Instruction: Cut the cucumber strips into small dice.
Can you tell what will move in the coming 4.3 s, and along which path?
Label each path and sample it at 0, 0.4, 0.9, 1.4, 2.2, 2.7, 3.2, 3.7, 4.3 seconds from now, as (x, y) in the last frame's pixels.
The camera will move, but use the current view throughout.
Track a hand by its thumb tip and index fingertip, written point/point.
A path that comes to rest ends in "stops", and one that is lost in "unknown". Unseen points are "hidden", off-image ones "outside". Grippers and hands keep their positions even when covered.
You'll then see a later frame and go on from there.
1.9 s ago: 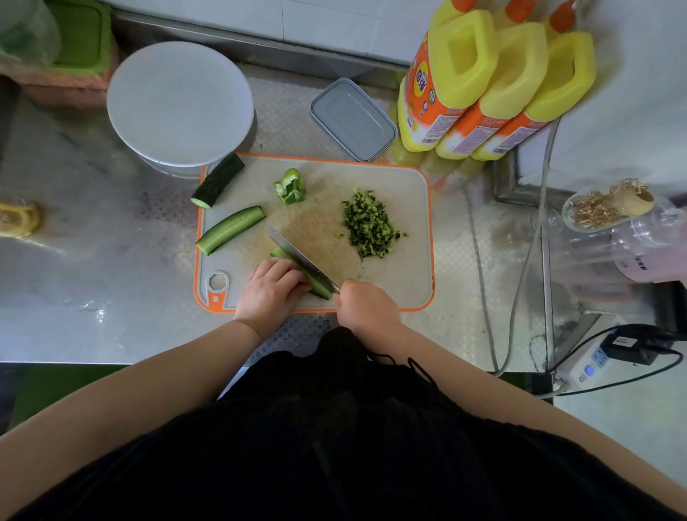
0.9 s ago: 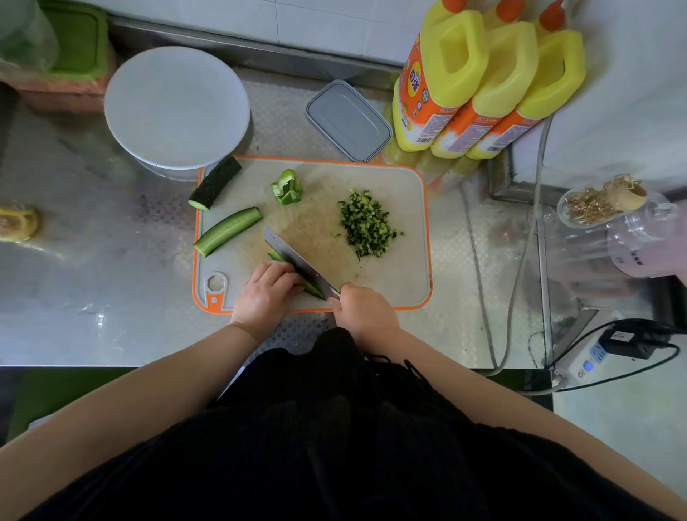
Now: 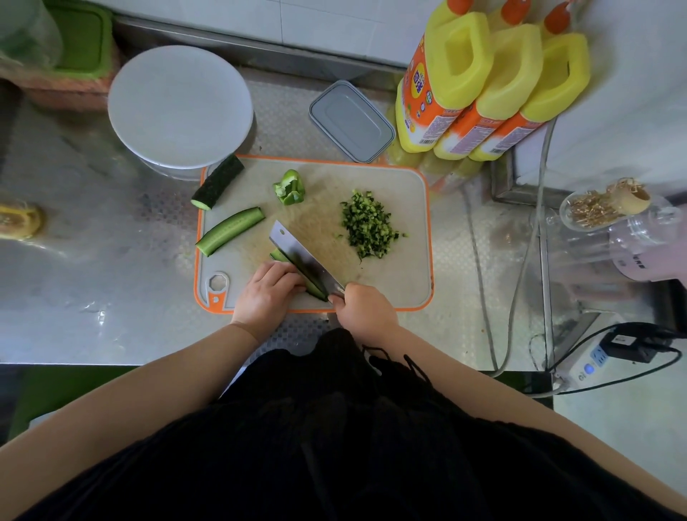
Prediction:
steel kitchen knife: (308, 260) (302, 256) (298, 256) (297, 263) (296, 259) (292, 260) (295, 259) (298, 261) (302, 270)
left hand: (299, 280)/(298, 281) (298, 282)/(298, 281) (295, 280)/(291, 278) (294, 277)/(293, 276) (292, 280)/(291, 276) (289, 276)/(291, 274) (287, 281)/(292, 277) (287, 284)/(293, 280) (285, 258)/(283, 249)
right hand: (332, 292)/(346, 301) (332, 286)/(344, 296) (328, 289)/(340, 298) (332, 299)/(335, 304) (325, 291)/(337, 299) (326, 297)/(331, 303) (320, 291)/(335, 300) (324, 291)/(337, 298) (327, 291)/(337, 294)

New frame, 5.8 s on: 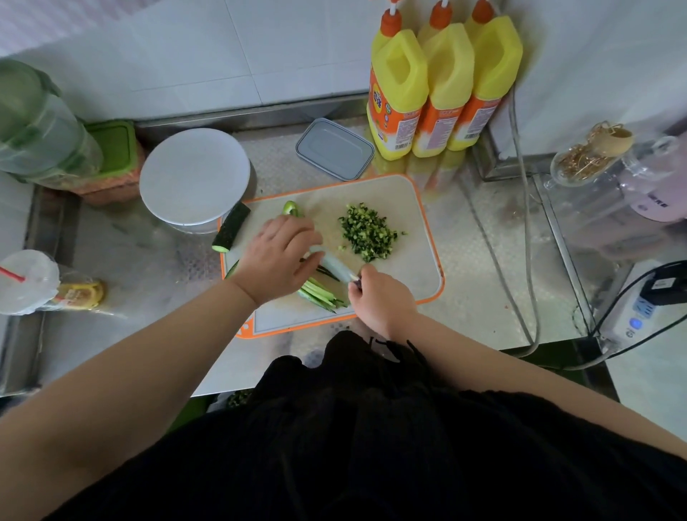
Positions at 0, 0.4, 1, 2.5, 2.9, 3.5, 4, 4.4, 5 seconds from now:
steel kitchen knife: (333, 264) (349, 246) (355, 240) (333, 262) (327, 262) (322, 262) (323, 264) (325, 260) (318, 268)
bunch of cucumber strips: (318, 292) (319, 293) (324, 281) (321, 278) stops
left hand: (319, 247)/(317, 233) (311, 297)/(329, 259) (317, 287)/(312, 270) (322, 292)/(310, 276) (323, 298)/(312, 280) (323, 288)/(308, 273) (320, 288)/(312, 283) (320, 290)/(314, 289) (321, 291)/(315, 290)
right hand: (354, 279)/(362, 284) (374, 278)/(384, 285) (380, 271)/(390, 278) (369, 279)/(378, 283) (374, 282)/(372, 275) (360, 278)/(370, 282) (363, 283)/(368, 275) (362, 278)/(372, 282) (362, 289)/(367, 284)

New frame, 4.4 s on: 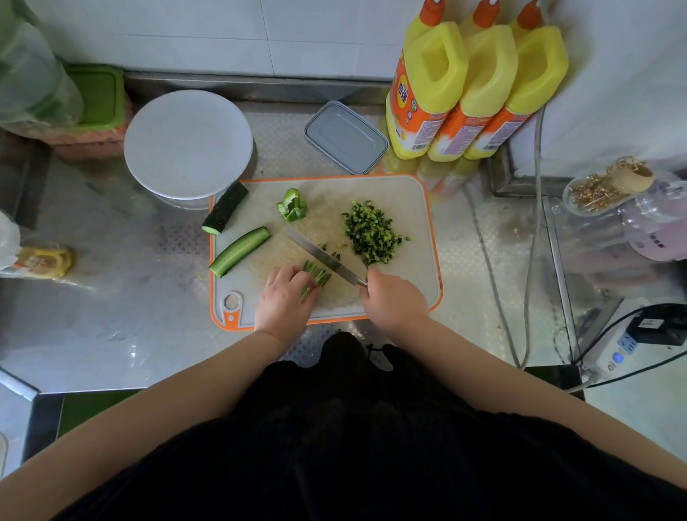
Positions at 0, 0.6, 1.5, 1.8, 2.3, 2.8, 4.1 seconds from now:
steel kitchen knife: (325, 259) (316, 265) (316, 268) (325, 258) (311, 275) (325, 261) (304, 279)
bunch of cucumber strips: (315, 276) (313, 276) (312, 277) (310, 278) (310, 284) (308, 286) (304, 293)
left hand: (315, 289)/(309, 287) (316, 289)/(309, 288) (316, 293)/(309, 290) (313, 293)/(309, 292) (313, 296)/(306, 292) (312, 294)/(308, 293) (308, 301)/(303, 301)
right hand: (362, 283)/(372, 288) (360, 293)/(365, 288) (361, 294)/(364, 297) (352, 287)/(366, 291) (359, 300)/(360, 299) (349, 291)/(363, 297) (343, 302)/(352, 305)

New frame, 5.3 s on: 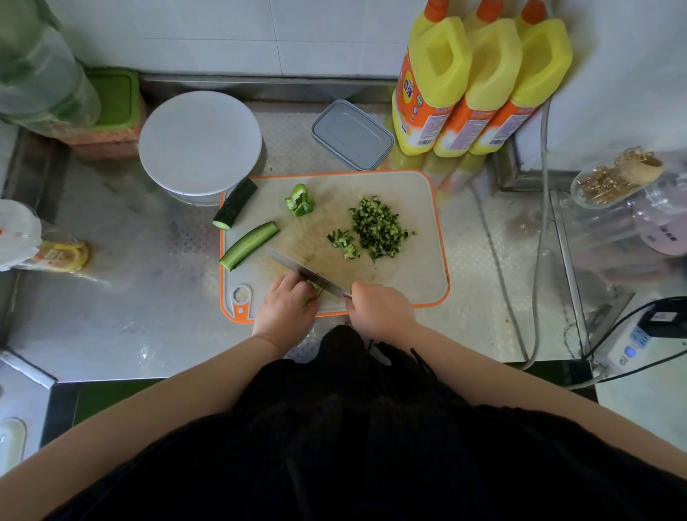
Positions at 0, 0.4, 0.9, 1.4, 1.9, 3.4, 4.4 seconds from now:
right hand: (350, 295)/(358, 298) (351, 300)/(354, 299) (342, 298)/(353, 303) (340, 295)/(351, 297) (343, 303)/(353, 307) (341, 301)/(349, 307) (334, 304)/(344, 309)

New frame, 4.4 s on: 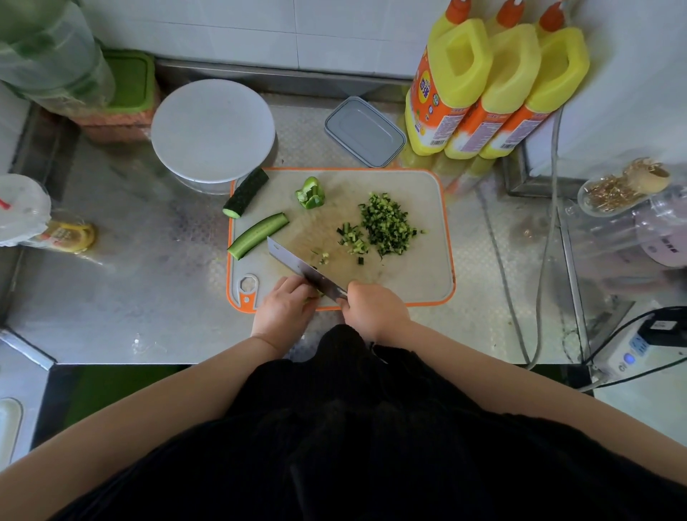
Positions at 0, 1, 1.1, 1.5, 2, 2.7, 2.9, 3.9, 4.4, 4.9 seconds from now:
steel kitchen knife: (306, 271) (332, 258) (331, 259) (334, 257) (342, 251) (343, 250) (336, 255) (330, 256) (342, 250) (327, 259)
bunch of cucumber strips: (313, 294) (307, 296) (307, 296) (309, 293) (318, 278) (333, 266) (329, 263) (325, 266) (328, 266) (322, 270)
left hand: (315, 295)/(311, 296) (316, 309)/(292, 283) (315, 307)/(291, 285) (318, 299)/(298, 282) (320, 283)/(310, 271) (329, 274)/(326, 271) (328, 272)/(326, 269) (325, 271)/(323, 270) (325, 268)/(322, 270) (318, 279)/(321, 273)
right hand: (342, 297)/(352, 303) (358, 284)/(371, 292) (357, 285)/(370, 293) (361, 285)/(374, 294) (367, 280)/(380, 289) (370, 278)/(382, 287) (368, 282)/(376, 291) (366, 288)/(370, 292) (365, 279)/(377, 292) (361, 293)/(366, 296)

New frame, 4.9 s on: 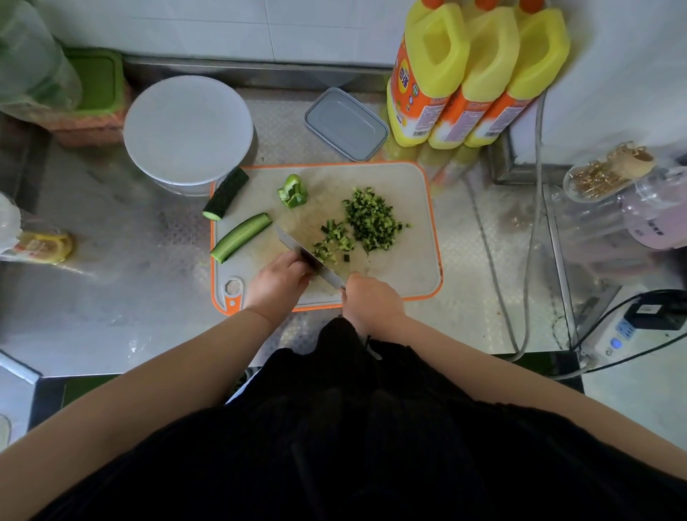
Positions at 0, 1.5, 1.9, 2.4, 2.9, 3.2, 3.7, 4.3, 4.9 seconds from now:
steel kitchen knife: (311, 259) (309, 255) (309, 264) (320, 252) (307, 265) (317, 250) (311, 274) (354, 237) (361, 267)
bunch of cucumber strips: (307, 270) (305, 273) (306, 277) (303, 275) (302, 272) (335, 238) (332, 244) (343, 228) (371, 252)
left hand: (304, 279)/(307, 272) (302, 277)/(296, 275) (302, 271)/(296, 275) (296, 280)/(295, 276) (297, 281)/(297, 279) (298, 274)/(298, 273) (270, 255)/(276, 249) (286, 253)/(294, 236) (316, 267)/(353, 218)
right hand: (347, 292)/(352, 294) (340, 284)/(351, 291) (338, 292)/(346, 296) (345, 282)/(357, 288) (335, 291)/(345, 293) (342, 279)/(353, 285) (342, 296)/(356, 307) (374, 265)/(385, 280) (386, 275)/(407, 259)

